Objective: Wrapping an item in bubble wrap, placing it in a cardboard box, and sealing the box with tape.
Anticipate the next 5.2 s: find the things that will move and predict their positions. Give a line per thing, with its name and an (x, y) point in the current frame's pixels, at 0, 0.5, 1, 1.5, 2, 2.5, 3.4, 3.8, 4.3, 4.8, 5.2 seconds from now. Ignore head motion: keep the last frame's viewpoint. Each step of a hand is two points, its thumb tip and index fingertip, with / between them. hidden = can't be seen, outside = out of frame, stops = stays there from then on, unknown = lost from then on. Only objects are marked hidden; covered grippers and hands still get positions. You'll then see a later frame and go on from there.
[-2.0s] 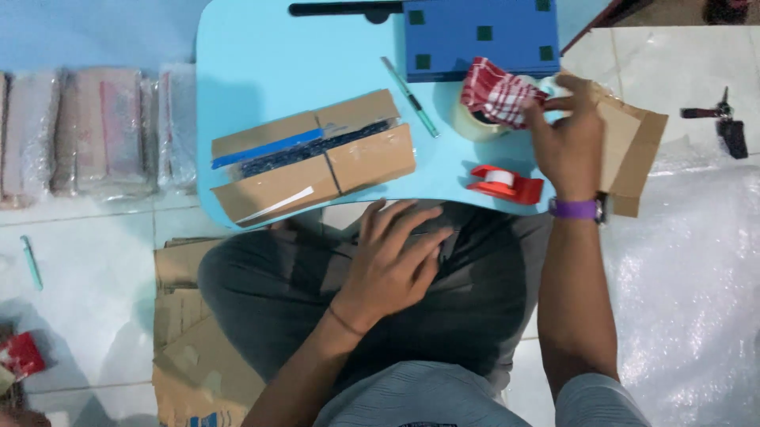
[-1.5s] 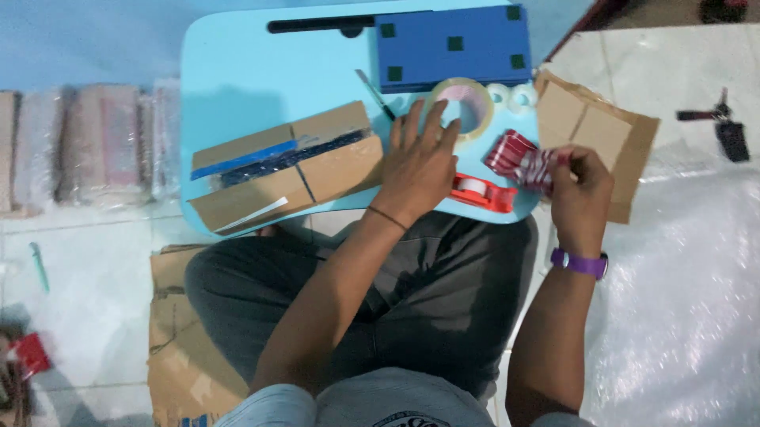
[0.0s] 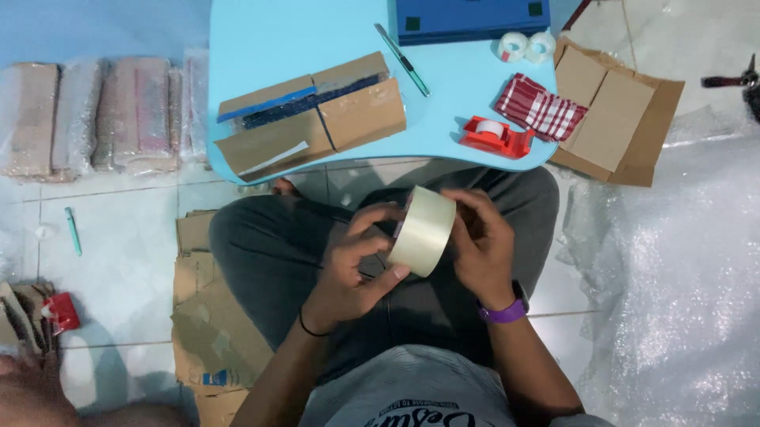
large roll of clear packing tape: (422, 231) (400, 161) (368, 6) (371, 29) (380, 85) (336, 56) (342, 62) (303, 81) (295, 86) (307, 90) (319, 77)
left hand: (409, 273)/(404, 258) (382, 220)/(369, 180) (331, 53)/outside (323, 76)/(316, 55) (271, 57)/outside (315, 105)/outside (325, 90)/outside (311, 80)/(288, 1) (311, 85)/(282, 1) (314, 98)/outside (296, 103)/(270, 1)
right hand: (447, 211)/(443, 193) (452, 151)/(445, 111) (366, 51)/(366, 27) (365, 84)/(369, 50) (376, 123)/(379, 96) (341, 82)/outside (343, 105)/outside (318, 120)/(310, 28) (308, 114)/(300, 43) (323, 135)/(308, 49) (322, 119)/(314, 30)

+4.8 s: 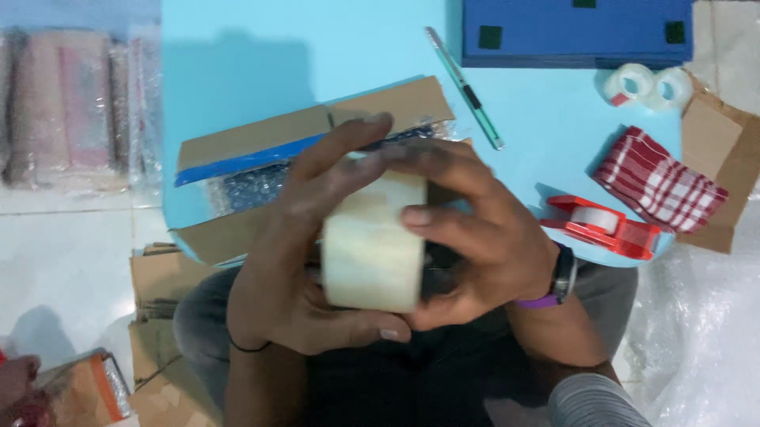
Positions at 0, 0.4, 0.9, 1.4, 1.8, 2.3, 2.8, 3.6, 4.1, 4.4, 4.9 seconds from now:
large roll of clear packing tape: (374, 241) (391, 238) (409, 226) (404, 239) (422, 219) (410, 232) (420, 227) (421, 224) (423, 229) (428, 224) (424, 231)
left hand: (415, 339)/(379, 168) (385, 347)/(349, 158) (408, 336)/(387, 203) (398, 358)/(363, 162) (423, 342)/(389, 170) (402, 339)/(377, 180) (394, 347)/(372, 150) (409, 335)/(389, 178) (410, 329)/(394, 183) (410, 307)/(417, 218) (413, 355)/(394, 167)
right hand: (394, 311)/(397, 218) (404, 314)/(421, 207) (432, 325)/(432, 138) (418, 330)/(435, 191) (430, 318)/(444, 130) (439, 345)/(447, 146) (426, 310)/(457, 156) (424, 318)/(466, 108) (431, 347)/(457, 169) (444, 340)/(450, 132) (416, 320)/(455, 178)

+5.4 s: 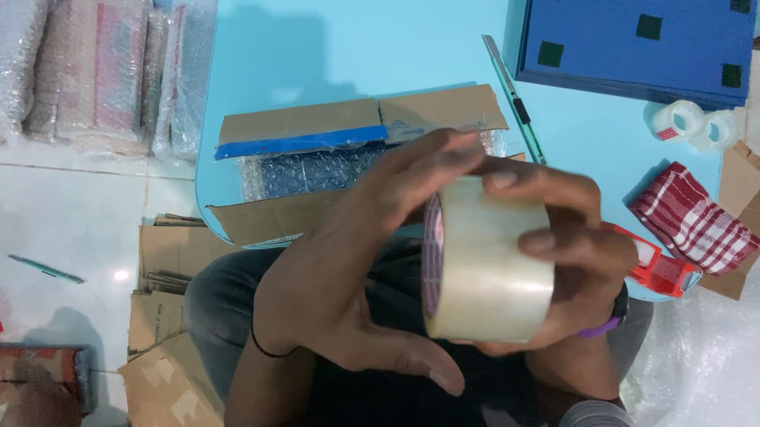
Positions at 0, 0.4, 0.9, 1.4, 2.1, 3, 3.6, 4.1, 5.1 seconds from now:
large roll of clear packing tape: (488, 259) (484, 246) (487, 254) (473, 253) (460, 257) (477, 254) (472, 257) (482, 252) (488, 255)
left hand: (457, 401)/(464, 165) (464, 354)/(468, 185) (454, 394)/(457, 169) (461, 363)/(462, 185) (437, 387)/(447, 159) (451, 385)/(442, 175) (461, 367)/(457, 183) (474, 351)/(478, 201) (467, 358)/(477, 224)
right hand: (467, 344)/(527, 255) (484, 382)/(541, 190) (473, 338)/(541, 192) (488, 383)/(553, 189) (475, 343)/(496, 213) (475, 352)/(509, 173) (474, 342)/(507, 190) (479, 366)/(503, 170) (515, 381)/(551, 160)

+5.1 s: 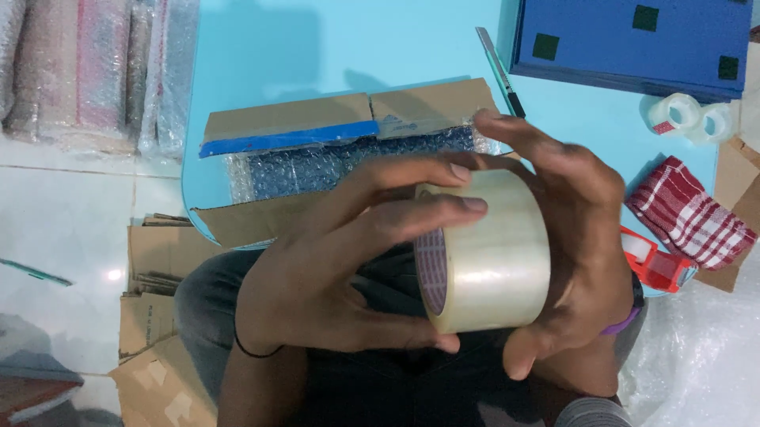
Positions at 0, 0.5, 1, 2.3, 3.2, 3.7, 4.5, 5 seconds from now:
large roll of clear packing tape: (482, 250) (485, 240) (466, 251) (474, 262) (470, 254) (469, 253) (447, 191) (443, 191)
left hand: (461, 356)/(470, 218) (466, 339)/(475, 216) (440, 373)/(444, 164) (446, 368)/(448, 180) (445, 345)/(454, 232) (436, 332)/(452, 247) (469, 239)/(470, 227) (471, 236)/(481, 221)
right hand: (510, 379)/(547, 151) (485, 355)/(499, 158) (456, 357)/(483, 188) (466, 346)/(509, 270) (434, 302)/(503, 263) (444, 301)/(511, 273) (507, 258)/(531, 227) (505, 241)/(529, 220)

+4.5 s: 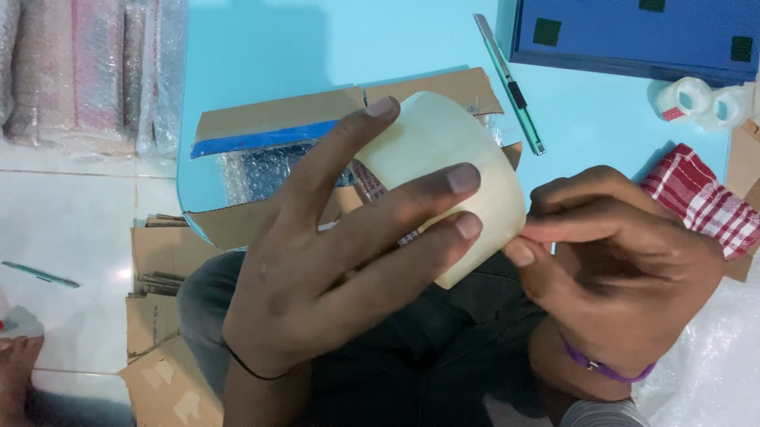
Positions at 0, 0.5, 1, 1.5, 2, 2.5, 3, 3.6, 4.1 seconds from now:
large roll of clear packing tape: (442, 189) (437, 189) (437, 181) (435, 187) (442, 205) (441, 201) (429, 189) (424, 188) (421, 188)
left hand: (464, 239)/(463, 229) (467, 236)/(475, 221) (464, 228)/(481, 205) (455, 281)/(424, 193) (453, 278)/(454, 228) (454, 276)/(456, 222) (452, 278)/(437, 202) (445, 271)/(438, 201) (442, 250)/(451, 208)
right hand: (505, 257)/(530, 225) (503, 239)/(528, 218) (509, 234)/(541, 224) (535, 251)/(554, 219) (513, 275)/(533, 249) (502, 253)/(523, 249) (514, 258)/(538, 211) (500, 243)/(523, 213) (494, 242)/(508, 222)

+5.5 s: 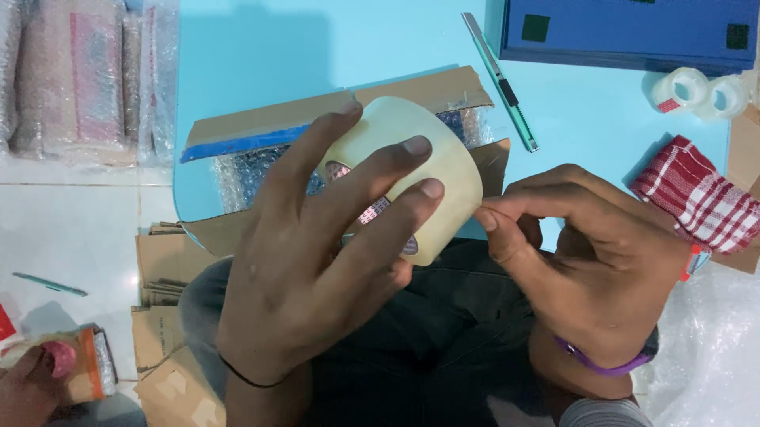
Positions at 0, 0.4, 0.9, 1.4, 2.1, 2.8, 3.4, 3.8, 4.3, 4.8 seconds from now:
large roll of clear packing tape: (404, 180) (411, 186) (413, 193) (413, 187) (427, 201) (437, 204) (453, 203) (455, 196) (446, 194) (465, 188)
left hand: (431, 238)/(432, 189) (438, 244)/(438, 184) (437, 266)/(395, 143) (441, 253)/(395, 152) (444, 280)/(414, 180) (455, 296)/(431, 216) (467, 267)/(471, 239) (472, 252)/(479, 233) (464, 286)/(461, 209) (445, 286)/(439, 231)
right hand: (479, 220)/(495, 197) (472, 219)/(498, 213) (481, 272)/(500, 257) (470, 249)/(565, 195) (458, 270)/(485, 269) (500, 305)/(578, 213) (484, 298)/(465, 238) (483, 288)/(468, 210) (487, 301)/(463, 187) (470, 291)/(484, 185)

